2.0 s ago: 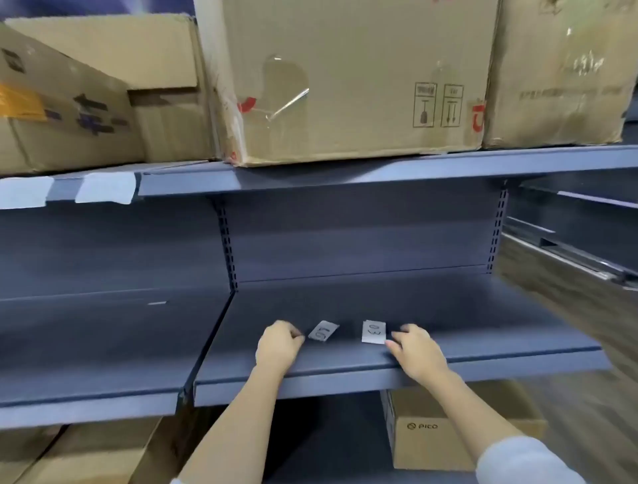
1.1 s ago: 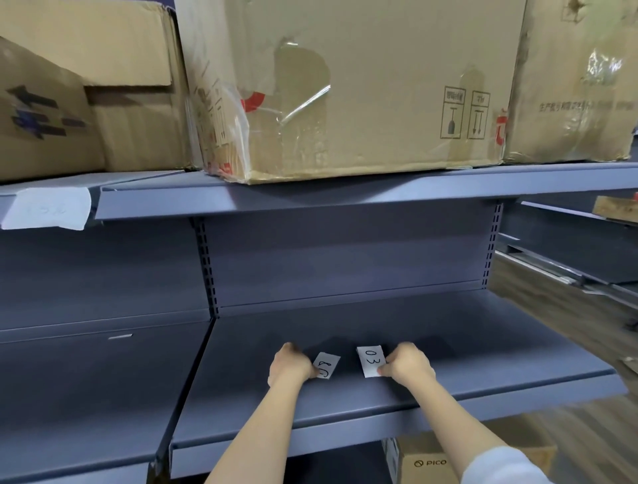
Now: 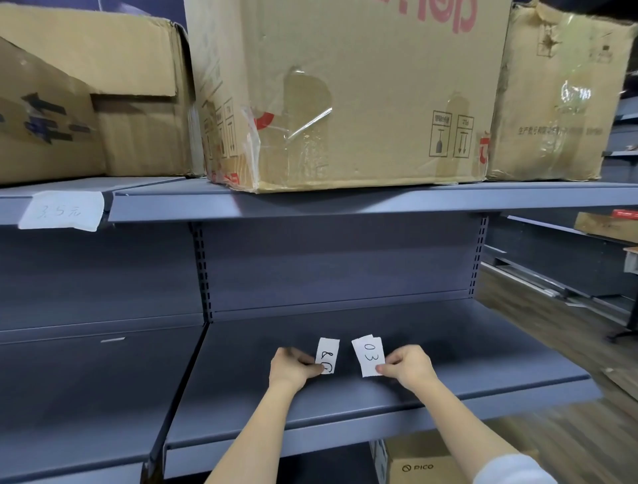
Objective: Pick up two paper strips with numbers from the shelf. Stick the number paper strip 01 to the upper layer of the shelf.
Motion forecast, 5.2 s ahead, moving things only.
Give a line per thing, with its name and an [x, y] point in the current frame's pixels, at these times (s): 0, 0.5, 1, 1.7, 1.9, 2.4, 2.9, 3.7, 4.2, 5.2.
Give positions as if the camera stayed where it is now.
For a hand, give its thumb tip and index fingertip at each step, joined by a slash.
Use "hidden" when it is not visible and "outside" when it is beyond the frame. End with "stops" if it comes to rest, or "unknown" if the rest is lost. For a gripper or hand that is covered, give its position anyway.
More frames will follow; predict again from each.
paper strip numbered 08: [327, 355] [460, 349] hidden hidden hidden hidden hidden hidden hidden hidden
paper strip numbered 03: [371, 356] [522, 361] hidden hidden hidden hidden hidden hidden hidden hidden
left hand: [323, 368]/[317, 367] [451, 365]/[450, 367] unknown
right hand: [377, 367]/[383, 367] [524, 380]/[543, 391] unknown

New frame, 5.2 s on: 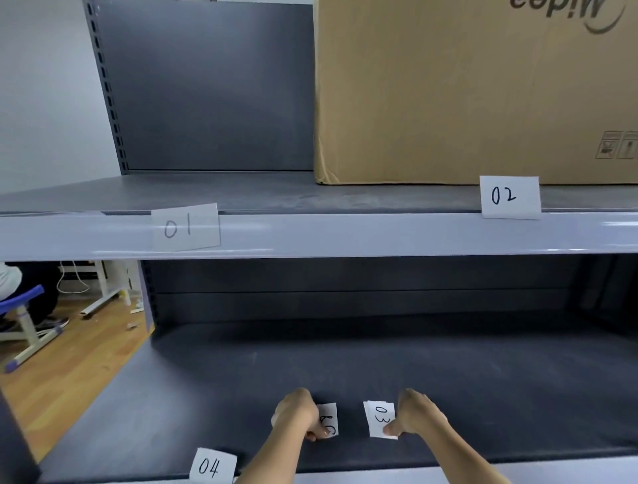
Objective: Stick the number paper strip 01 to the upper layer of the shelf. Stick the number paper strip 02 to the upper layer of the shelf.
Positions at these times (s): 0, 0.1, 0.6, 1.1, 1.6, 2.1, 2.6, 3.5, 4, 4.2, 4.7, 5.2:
left hand: [322, 434]/[311, 421] [323, 432]/[312, 420] [281, 423]/[287, 429] [128, 460]/outside [80, 310]/[70, 326] [128, 188]/[139, 196] [153, 209]/[158, 218] [162, 205]/[167, 213] [169, 168]/[180, 172] [236, 187]/[245, 192] [427, 225]/[417, 230] [451, 184]/[442, 191]
right hand: [387, 429]/[399, 415] [387, 429]/[399, 415] [385, 422]/[393, 428] outside [270, 333]/[267, 365] [230, 184]/[235, 197] [217, 194]/[217, 204] [221, 203]/[225, 212] [317, 198]/[318, 209] [379, 219]/[381, 232] [619, 259]/[596, 266] [586, 208]/[570, 216]

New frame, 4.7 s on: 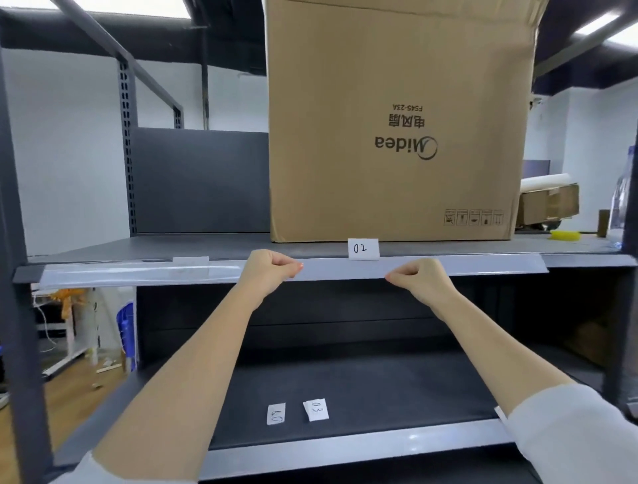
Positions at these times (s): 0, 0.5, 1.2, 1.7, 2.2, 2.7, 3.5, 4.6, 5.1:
paper strip numbered 02: [363, 248] [363, 248] [363, 250] [362, 253] [363, 261] stops
left hand: [302, 262]/[302, 265] [326, 243]/[325, 246] [348, 234]/[344, 241] [351, 241]/[347, 245] [351, 252]/[351, 255] [351, 254]/[350, 258] [348, 243]/[346, 248] [285, 365]/[287, 372] [300, 392]/[302, 395]
right hand: [387, 275]/[384, 279] [393, 254]/[391, 258] [377, 237]/[374, 240] [373, 242]/[371, 246] [373, 249]/[372, 254] [373, 253]/[374, 256] [376, 245]/[377, 250] [350, 363]/[347, 365] [336, 398]/[346, 400]

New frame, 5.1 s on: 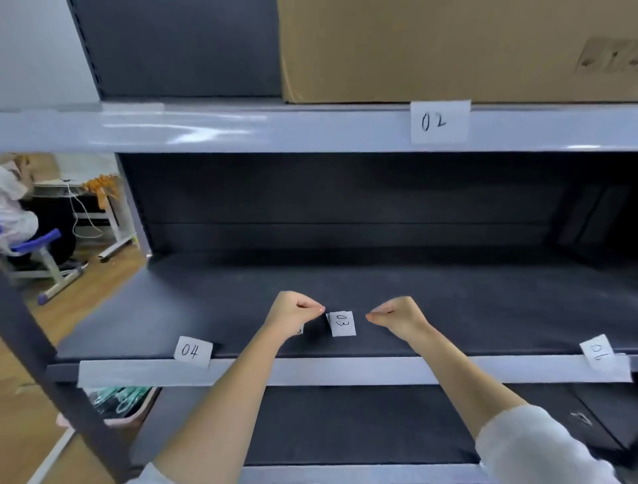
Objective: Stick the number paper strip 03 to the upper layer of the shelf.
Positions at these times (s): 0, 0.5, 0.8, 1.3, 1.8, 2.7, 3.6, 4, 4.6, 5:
paper strip numbered 03: [342, 323] [343, 324] [343, 324] [350, 315] [432, 289] outside outside outside outside outside
left hand: [321, 308]/[324, 311] [333, 315]/[332, 314] [335, 313]/[333, 311] [323, 305]/[329, 311] [344, 284]/[349, 284] [556, 297]/[499, 248] [622, 121]/[614, 98] [623, 120]/[624, 104] [628, 106]/[623, 110] [629, 107]/[624, 116]
right hand: [367, 317]/[378, 318] [355, 331]/[369, 346] [350, 331]/[357, 337] [363, 324]/[363, 326] [442, 302]/[445, 303] outside outside outside outside outside

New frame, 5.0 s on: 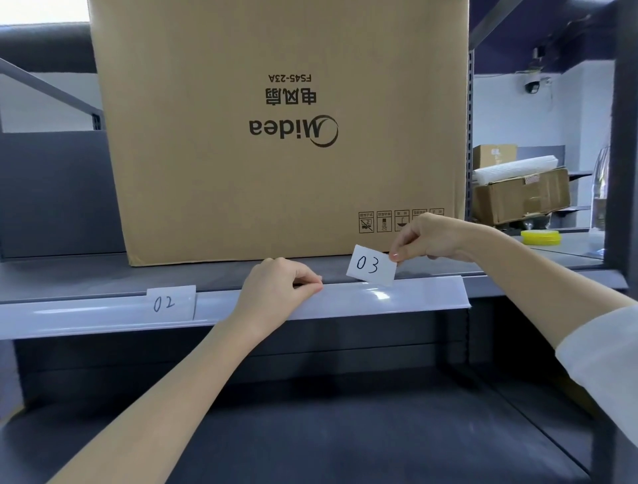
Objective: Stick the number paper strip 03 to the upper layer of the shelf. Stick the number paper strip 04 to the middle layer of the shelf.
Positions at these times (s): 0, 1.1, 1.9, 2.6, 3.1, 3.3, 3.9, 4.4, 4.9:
paper strip numbered 03: [372, 265] [377, 289] stops
left hand: [318, 283]/[322, 288] [316, 283]/[321, 287] [316, 281]/[321, 284] [289, 277]/[289, 263] [24, 457]/[42, 426] outside outside outside outside
right hand: [388, 261]/[391, 263] [386, 275]/[391, 276] [384, 276]/[388, 277] [396, 257]/[394, 257] [302, 382]/[300, 371] [226, 473]/[223, 462] outside outside outside

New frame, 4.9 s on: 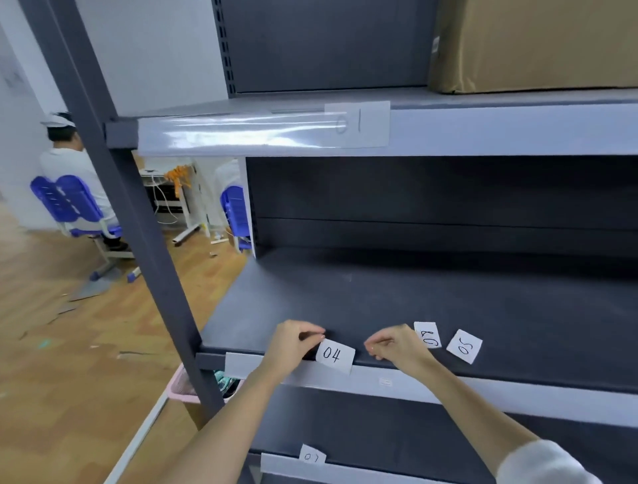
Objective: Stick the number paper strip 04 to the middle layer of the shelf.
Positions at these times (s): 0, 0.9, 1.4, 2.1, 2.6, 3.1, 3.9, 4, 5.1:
paper strip numbered 04: [335, 355] [332, 363] [332, 368] [331, 373] stops
left hand: [321, 336]/[322, 332] [316, 345]/[318, 351] [313, 350]/[316, 354] [312, 354]/[315, 357] [310, 353]/[316, 358] [346, 360]/[351, 365] [442, 401]/[452, 410] [437, 401]/[447, 411] [424, 385]/[439, 395]
right hand: [373, 349]/[367, 353] [351, 352]/[346, 358] [353, 355]/[347, 362] [356, 359]/[350, 369] [355, 355]/[348, 364] [419, 369]/[421, 379] [533, 411]/[540, 427] [526, 402]/[532, 416] [469, 341]/[469, 338]

